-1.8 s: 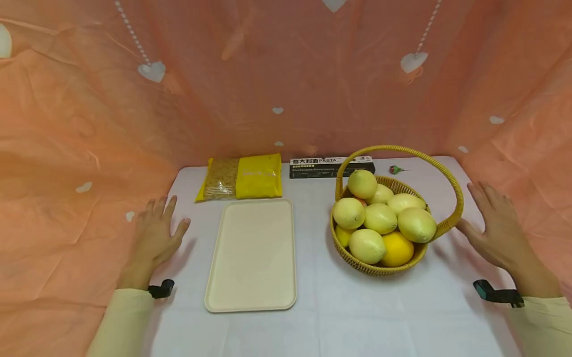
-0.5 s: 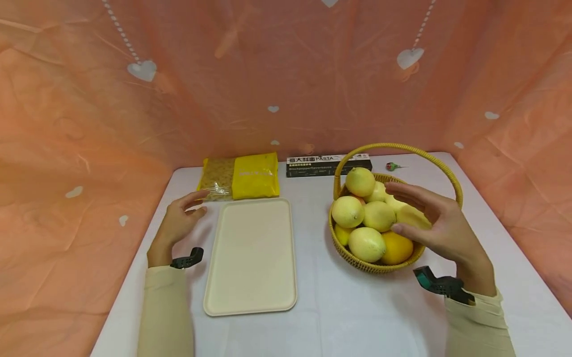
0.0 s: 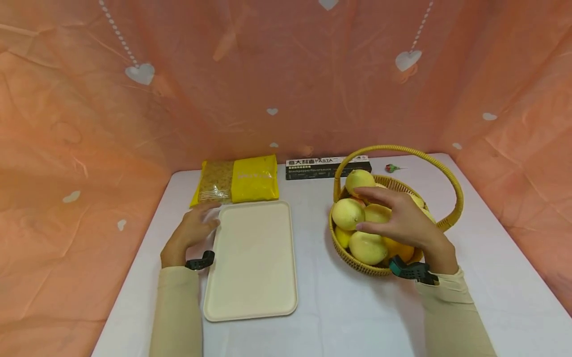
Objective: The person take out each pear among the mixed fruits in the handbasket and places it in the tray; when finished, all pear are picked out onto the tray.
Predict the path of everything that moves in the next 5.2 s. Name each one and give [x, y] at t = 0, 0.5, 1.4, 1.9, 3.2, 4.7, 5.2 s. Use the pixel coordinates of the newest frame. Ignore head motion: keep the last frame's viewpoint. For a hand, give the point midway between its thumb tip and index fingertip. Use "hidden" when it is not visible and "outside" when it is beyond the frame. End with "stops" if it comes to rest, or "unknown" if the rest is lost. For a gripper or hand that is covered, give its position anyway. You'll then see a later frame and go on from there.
pale yellow pear: [348, 214] [346, 214] [346, 210] [346, 212] [286, 195] [231, 213] [231, 213]
right hand: [352, 210] [341, 216] [341, 207] [340, 210] [279, 194] [223, 210] [222, 209]

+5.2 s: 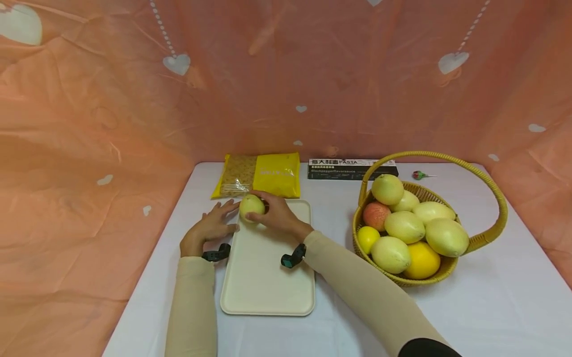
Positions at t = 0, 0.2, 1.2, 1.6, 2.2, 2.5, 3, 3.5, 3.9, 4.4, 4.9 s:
pale yellow pear: [391, 255] [391, 255] [391, 255] [391, 255] [391, 255] [388, 252] [382, 246] [381, 246] [382, 227] [356, 200] [322, 184]
right hand: [244, 204] [245, 204] [310, 249] [372, 257] [399, 265] [390, 253] [375, 246] [373, 245] [375, 227] [350, 200] [316, 183]

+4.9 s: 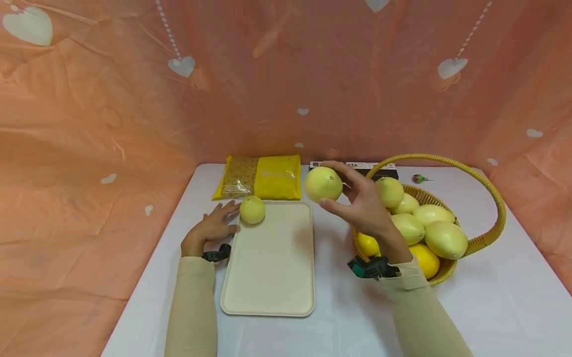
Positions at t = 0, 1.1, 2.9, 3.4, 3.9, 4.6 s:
pale yellow pear: [324, 185] [281, 201] [278, 207] stops
right hand: [317, 184] [275, 197] [356, 218] [403, 224] [399, 230] [394, 231]

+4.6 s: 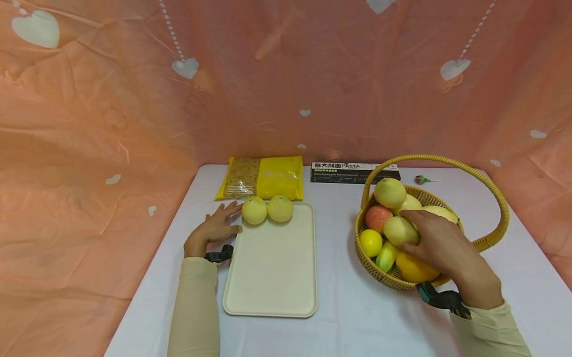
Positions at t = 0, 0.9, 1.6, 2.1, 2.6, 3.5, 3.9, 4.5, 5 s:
pale yellow pear: [401, 232] [402, 231] [380, 212] [333, 212] [294, 214] [255, 225] [251, 235] [249, 238] [247, 238]
right hand: [396, 232] [393, 229] [374, 213] [329, 211] [289, 213] [249, 224] [245, 234] [242, 237] [246, 238]

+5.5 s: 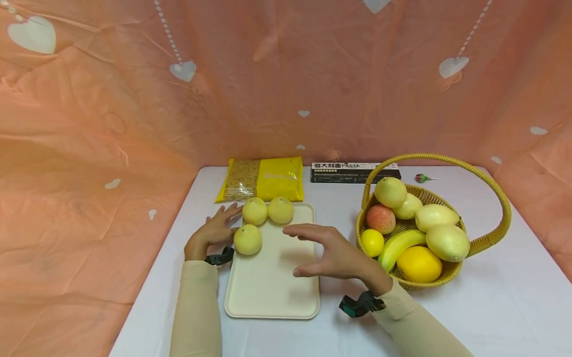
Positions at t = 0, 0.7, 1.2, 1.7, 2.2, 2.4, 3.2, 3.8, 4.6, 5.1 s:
pale yellow pear: [448, 242] [448, 242] [448, 242] [444, 242] [443, 242] [442, 240] [421, 230] [373, 218] [306, 220] [287, 230]
right hand: [285, 252] [406, 243] [430, 245] [429, 244] [431, 244] [430, 241] [410, 230] [363, 216] [299, 219] [280, 228]

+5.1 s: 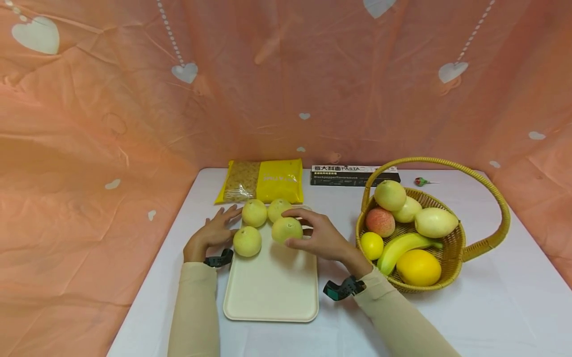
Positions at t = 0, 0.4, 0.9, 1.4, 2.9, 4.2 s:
pale yellow pear: [287, 232] [282, 238] [279, 240] stops
right hand: [280, 230] [274, 234] [274, 238] [275, 238] [386, 182] [385, 196]

